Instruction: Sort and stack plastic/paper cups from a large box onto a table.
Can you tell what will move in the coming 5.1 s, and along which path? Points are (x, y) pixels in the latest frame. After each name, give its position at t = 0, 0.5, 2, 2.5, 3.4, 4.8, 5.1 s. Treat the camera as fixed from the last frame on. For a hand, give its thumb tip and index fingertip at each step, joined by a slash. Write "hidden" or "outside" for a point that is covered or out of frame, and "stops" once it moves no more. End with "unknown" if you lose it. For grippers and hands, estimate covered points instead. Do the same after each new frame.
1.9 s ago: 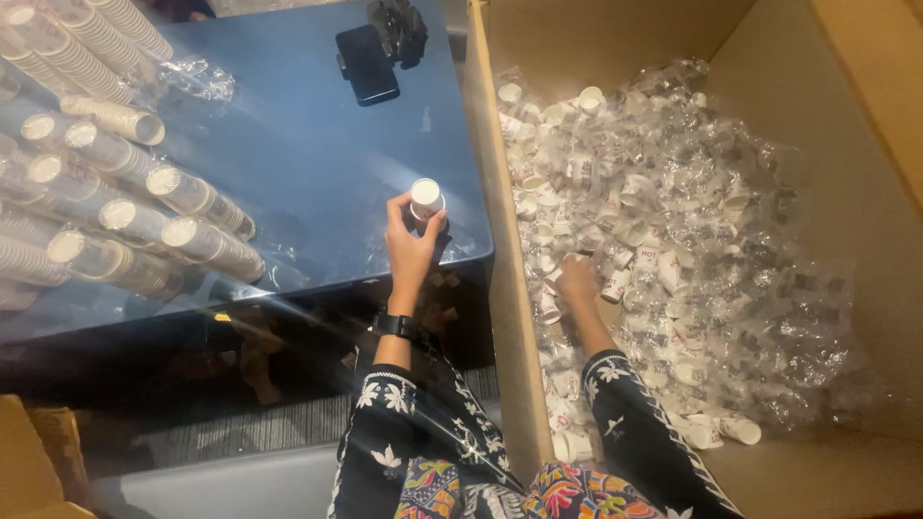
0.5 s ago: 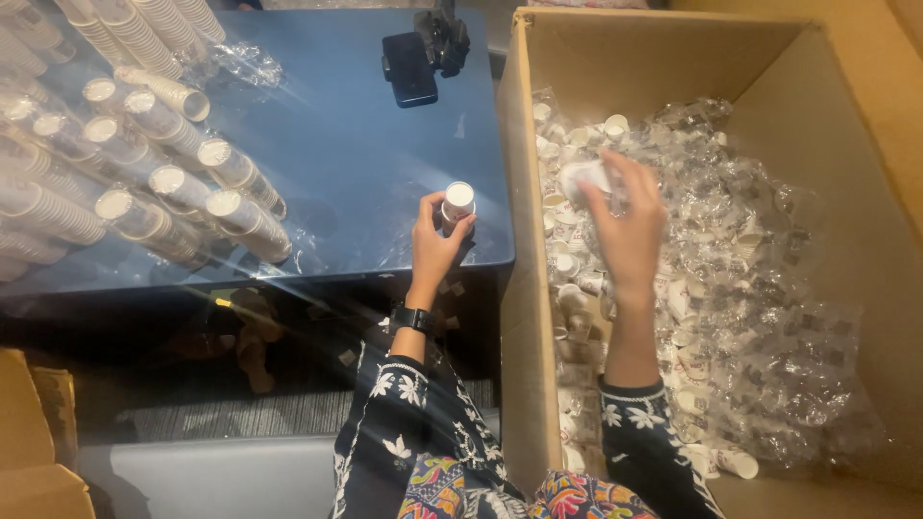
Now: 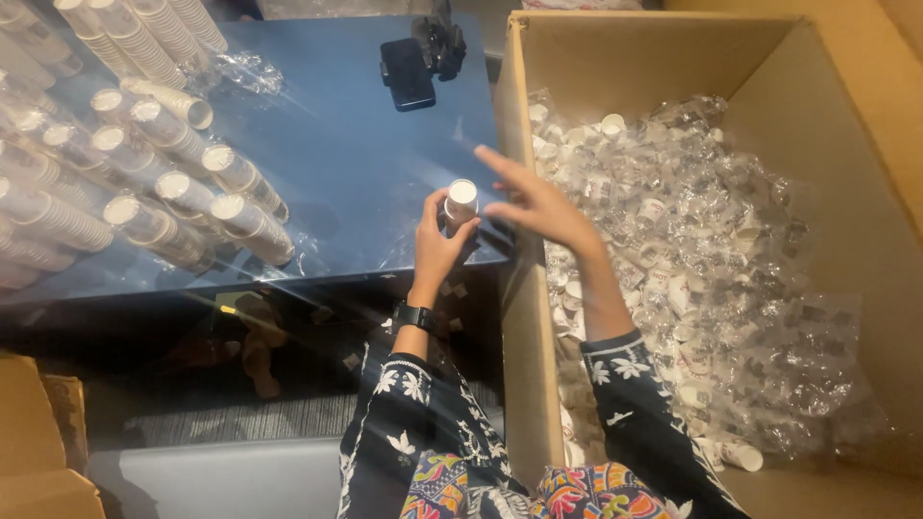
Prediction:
white paper cup: hidden hidden hidden hidden (574, 157) (480, 185) (475, 188)
left hand: (477, 219)/(449, 189) (473, 218)/(454, 189) (484, 217)/(462, 186) (492, 212)/(469, 183) stops
right hand: (491, 207)/(484, 150) (565, 295)/(568, 288) (596, 237)/(595, 237) (597, 277)/(598, 271) (583, 163)/(582, 130) (483, 194)/(480, 157) (481, 207)/(474, 164)

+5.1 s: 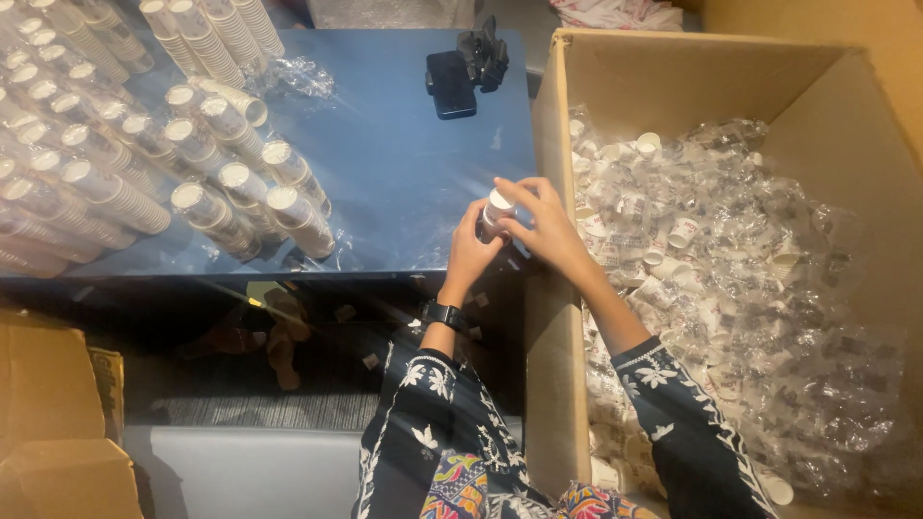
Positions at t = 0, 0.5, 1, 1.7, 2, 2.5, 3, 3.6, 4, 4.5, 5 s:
white paper cup: hidden hidden (605, 277) (499, 205) (492, 206) hidden hidden hidden hidden hidden hidden
white paper cup: hidden hidden hidden hidden hidden (620, 282) (494, 202) (488, 204) hidden hidden hidden
white paper cup: hidden hidden hidden hidden hidden hidden hidden hidden hidden (639, 290) (691, 184)
right hand: (503, 222)/(499, 180) (591, 288)/(589, 279) (601, 278)/(602, 259) (501, 232)/(485, 182) (611, 229)/(602, 222) (607, 292)/(616, 280) (503, 196)/(501, 178) (619, 201)/(613, 202) (571, 329)/(575, 320) (621, 271)/(622, 272) (689, 186)/(719, 169)

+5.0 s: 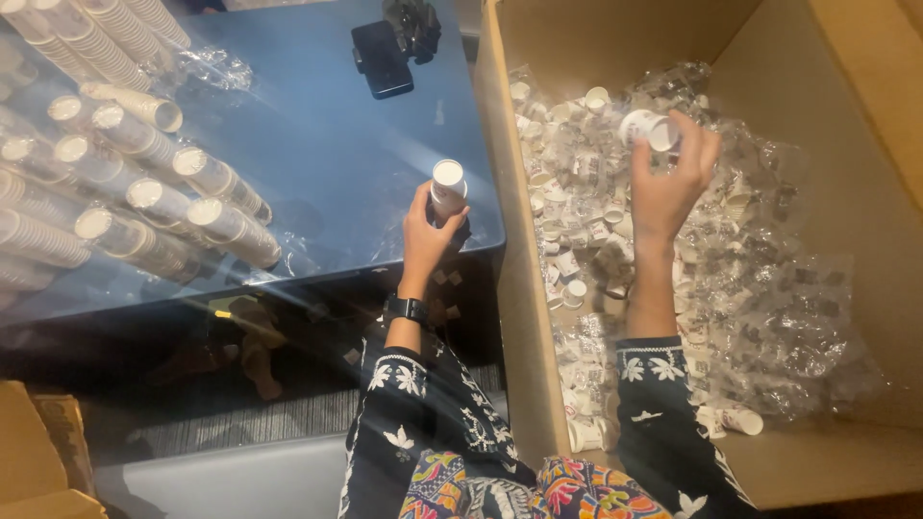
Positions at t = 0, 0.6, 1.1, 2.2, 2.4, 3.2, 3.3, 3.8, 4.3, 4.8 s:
white paper cup: (649, 131) (439, 165) (438, 175) hidden hidden hidden hidden hidden hidden hidden
white paper cup: hidden hidden hidden (568, 283) (582, 273) (488, 130) (444, 162) (443, 165) hidden hidden
white paper cup: hidden hidden hidden hidden hidden hidden hidden hidden (562, 292) (614, 210)
right hand: (647, 134)/(676, 112) (438, 181)/(430, 148) (587, 192)/(584, 190) (565, 302)/(569, 288) (588, 274)/(574, 259) (478, 141)/(490, 108) (432, 156)/(443, 129) (530, 149)/(533, 128) (564, 312)/(570, 275) (602, 222)/(615, 204)

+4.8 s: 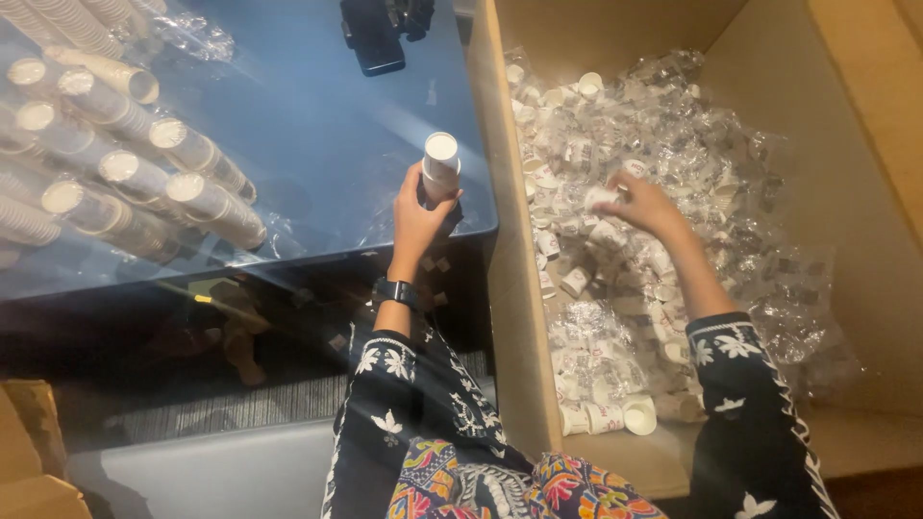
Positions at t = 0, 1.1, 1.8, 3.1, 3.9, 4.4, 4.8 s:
stack of white paper cups: (440, 170) (433, 161) (436, 166) (431, 164) (411, 162) stops
clear plastic sleeve: hidden hidden hidden hidden (582, 178) (428, 249) (399, 219)
white paper cup: (604, 199) (433, 145) hidden hidden hidden hidden hidden
white paper cup: (574, 283) (574, 283) (581, 255) (430, 142) hidden hidden hidden
left hand: (460, 191)/(432, 161) (454, 188)/(427, 157) (456, 189)/(429, 160) (450, 191)/(426, 164) (420, 265)/(405, 231) (428, 229)/(446, 220) (439, 232)/(440, 217)
right hand: (593, 211)/(605, 193) (581, 179)/(581, 173) (575, 250)/(566, 238) (560, 204)/(556, 201) (605, 158)/(601, 161) (465, 193)/(449, 180) (452, 231)/(440, 208)

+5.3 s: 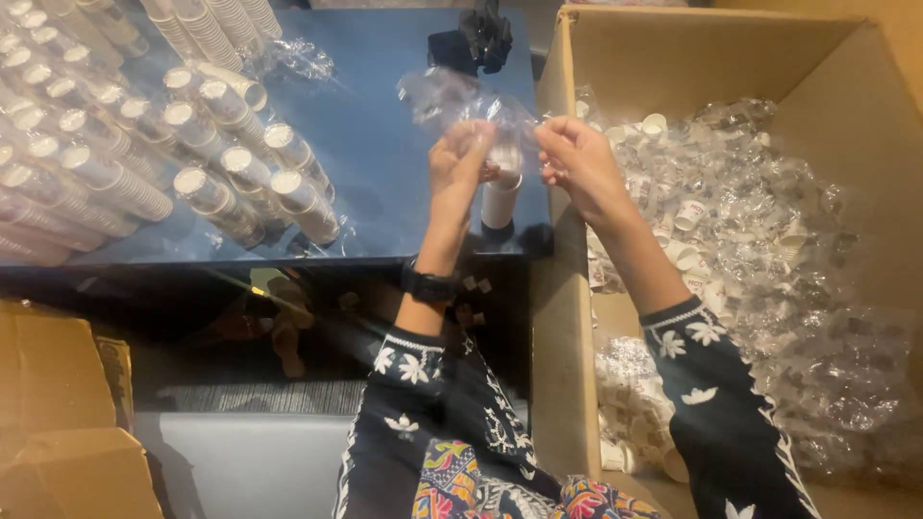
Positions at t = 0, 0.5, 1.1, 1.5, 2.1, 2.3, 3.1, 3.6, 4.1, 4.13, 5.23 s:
stack of white paper cups: (500, 187) (501, 196) (477, 259) (473, 251) (494, 208) (452, 208) (447, 209) (450, 204) (426, 211) (419, 225) (275, 226)
clear plastic sleeve: (469, 115) (513, 151) (476, 271) (473, 262) (494, 195) (451, 190) (454, 195) (451, 201) (428, 210) (421, 224) (275, 226)
left hand: (491, 134)/(493, 123) (478, 190)/(478, 190) (462, 196)/(463, 194) (458, 203)/(458, 202) (428, 202)/(415, 177) (475, 205)/(452, 169) (448, 184)/(448, 184) (453, 189)/(455, 179) (447, 269)/(423, 239) (442, 264)/(416, 234) (318, 258)/(255, 253)
right hand: (539, 133)/(541, 140) (516, 185)/(518, 194) (501, 198)/(499, 199) (497, 202)/(494, 199) (505, 153)/(504, 145) (479, 187)/(475, 180) (476, 228)/(460, 195) (475, 220)/(461, 183) (475, 189)/(470, 195) (470, 202)/(463, 209) (481, 230)/(473, 219)

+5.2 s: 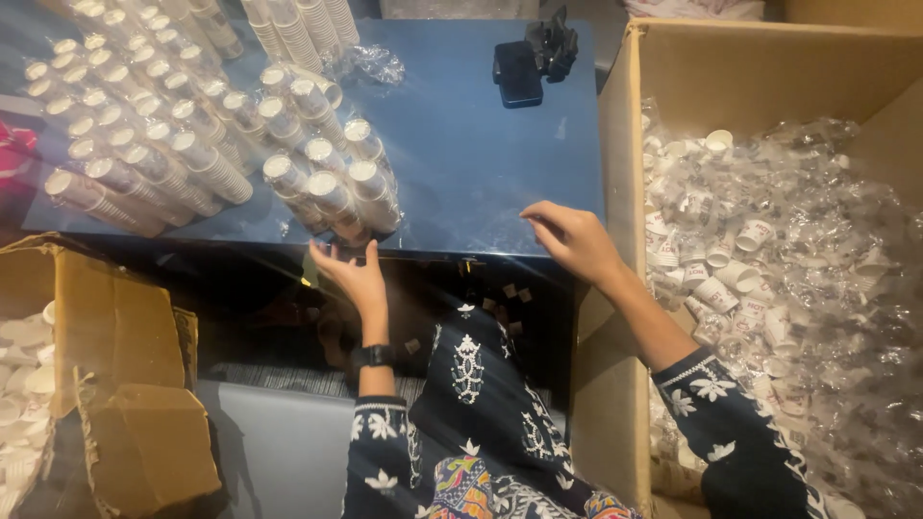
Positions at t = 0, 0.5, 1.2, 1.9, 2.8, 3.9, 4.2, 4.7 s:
white paper cup: hidden hidden (653, 309) (685, 309) (685, 311) (679, 299) (681, 294) hidden
white paper cup: hidden hidden hidden hidden (655, 265) (690, 284) (696, 272) (647, 269)
left hand: (374, 245)/(317, 236) (505, 369)/(507, 356) (711, 374)/(745, 315) (690, 335)/(681, 293) (669, 319)/(687, 284) (685, 320)/(664, 243) (686, 322)/(666, 243) (651, 321)/(673, 261)
right hand: (536, 224)/(528, 213) (671, 282)/(667, 285) (641, 296)/(628, 284) (628, 306)/(618, 297) (667, 257)/(671, 248) (690, 299)/(677, 259) (694, 272)/(679, 269) (659, 282)/(641, 247)

